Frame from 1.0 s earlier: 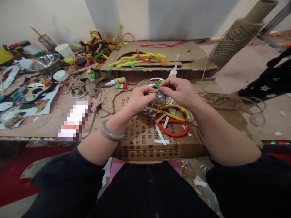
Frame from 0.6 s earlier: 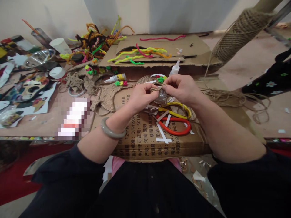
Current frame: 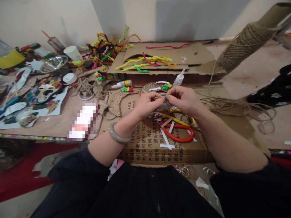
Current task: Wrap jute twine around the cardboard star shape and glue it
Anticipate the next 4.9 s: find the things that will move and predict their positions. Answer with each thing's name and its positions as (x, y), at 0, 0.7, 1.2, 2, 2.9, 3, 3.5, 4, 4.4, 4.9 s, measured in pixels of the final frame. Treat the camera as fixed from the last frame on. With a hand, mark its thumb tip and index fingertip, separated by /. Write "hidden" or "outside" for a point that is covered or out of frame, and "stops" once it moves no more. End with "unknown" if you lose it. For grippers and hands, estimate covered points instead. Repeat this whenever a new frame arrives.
right hand: (166, 98)/(167, 99) (166, 98)/(167, 98) (165, 97)/(166, 98) (167, 95)/(168, 98) (166, 96)/(168, 99) (166, 97)/(167, 99) (165, 97)/(165, 101) (164, 98)/(163, 100) (166, 98)/(166, 101) (161, 101)/(160, 101)

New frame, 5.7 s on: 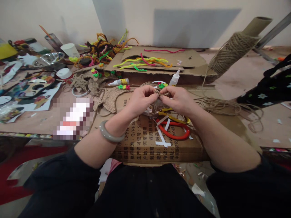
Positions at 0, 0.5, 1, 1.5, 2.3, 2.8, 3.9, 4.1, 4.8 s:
left hand: (158, 95)/(157, 96) (155, 93)/(154, 93) (154, 92)/(152, 93) (155, 94)/(154, 94) (157, 97)/(156, 98) (157, 98)/(156, 98) (159, 100)/(157, 101) stops
right hand: (159, 99)/(158, 98) (159, 98)/(157, 93) (163, 93)/(165, 95) (162, 91)/(162, 95) (161, 91)/(163, 100) (161, 93)/(162, 99) (161, 93)/(162, 101) (161, 95)/(161, 100) (163, 96)/(163, 100)

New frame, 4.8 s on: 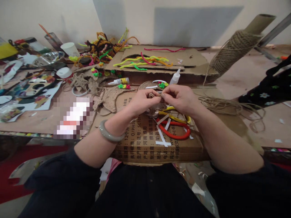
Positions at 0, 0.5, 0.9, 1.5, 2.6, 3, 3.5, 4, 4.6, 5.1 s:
jute-edged star shape: (159, 105) (158, 104) (158, 104) (157, 104) (156, 101) (156, 102) (157, 104) (158, 102) (154, 99) (156, 96)
jute twine strand: (161, 96) (159, 94) (160, 96) (160, 94) (159, 91) (160, 92) (160, 93) (160, 91) (158, 90) (158, 88)
left hand: (161, 99)/(160, 100) (157, 98)/(158, 99) (158, 99)/(159, 100) (158, 97)/(158, 99) (158, 94)/(155, 96) (159, 94)/(155, 96) (159, 96)/(157, 99) (159, 95)/(157, 97) (155, 91)/(153, 92) (154, 90)/(154, 92)
right hand: (163, 96)/(163, 99) (161, 94)/(162, 98) (163, 96)/(163, 99) (161, 93)/(161, 97) (162, 92)/(162, 96) (163, 92)/(160, 94) (161, 90)/(163, 98) (162, 89)/(160, 96) (163, 93)/(163, 96) (163, 93)/(160, 92)

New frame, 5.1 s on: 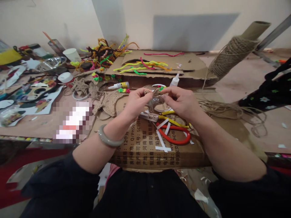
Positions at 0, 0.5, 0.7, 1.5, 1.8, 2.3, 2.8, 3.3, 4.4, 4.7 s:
jute-edged star shape: (156, 101) (156, 103) (156, 105) (156, 107) (158, 109) (159, 111) (157, 106) (156, 110) (151, 102) (139, 89)
jute twine strand: (157, 92) (159, 94) (160, 95) (158, 98) (161, 99) (160, 102) (159, 97) (161, 100) (159, 94) (155, 80)
left hand: (153, 94)/(153, 96) (157, 96)/(156, 99) (159, 97)/(156, 101) (157, 101)/(156, 103) (161, 100)/(159, 104) (161, 105)/(159, 106) (158, 99)/(156, 100) (162, 102)/(158, 105) (154, 93)/(151, 96) (136, 78)/(132, 83)
right hand: (162, 97)/(159, 97) (163, 96)/(161, 98) (163, 96)/(162, 98) (159, 99)/(158, 99) (161, 99)/(162, 103) (159, 101)/(161, 105) (160, 100)/(160, 102) (161, 104)/(163, 107) (165, 95)/(162, 97) (178, 87)/(173, 88)

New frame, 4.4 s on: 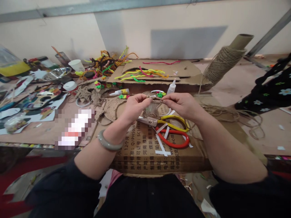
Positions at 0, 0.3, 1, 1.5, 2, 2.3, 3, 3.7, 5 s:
jute-edged star shape: (150, 107) (138, 96) (147, 104) (155, 109) (155, 116) (156, 113) (157, 112) (160, 113) (155, 111)
jute twine strand: (157, 100) (153, 87) (155, 88) (158, 101) (159, 101) (159, 102) (158, 102) stops
left hand: (153, 99)/(149, 102) (135, 86)/(132, 90) (148, 94)/(144, 98) (157, 100)/(152, 103) (159, 105)/(154, 109) (158, 104)/(154, 107) (159, 99)/(155, 107) (159, 107)/(155, 109) (157, 102)/(155, 105)
right hand: (163, 101)/(160, 103) (174, 93)/(170, 94) (164, 97)/(163, 101) (159, 102)/(161, 108) (166, 98)/(159, 96) (165, 100)/(161, 102) (161, 104)/(156, 105) (163, 104)/(157, 103) (160, 104)/(157, 105)

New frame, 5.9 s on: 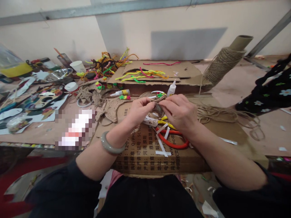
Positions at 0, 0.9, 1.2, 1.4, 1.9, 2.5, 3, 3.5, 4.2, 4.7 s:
jute-edged star shape: (157, 109) (161, 110) (161, 110) (162, 110) (164, 107) (165, 105) (164, 106) (163, 111) (163, 109) (160, 111)
left hand: (157, 104)/(155, 106) (160, 104)/(157, 108) (158, 105)/(157, 108) (159, 104)/(157, 107) (161, 109)/(159, 111) (161, 108)/(160, 111) (162, 108)/(159, 110) (160, 113)/(158, 114) (162, 108)/(159, 109) (160, 107)/(158, 109)
right hand: (161, 104)/(159, 105) (164, 103)/(160, 99) (164, 103)/(160, 99) (164, 102)/(161, 98) (166, 100)/(163, 95) (168, 97)/(165, 93) (166, 99)/(164, 96) (160, 105)/(159, 104) (162, 100)/(163, 101) (160, 103)/(161, 104)

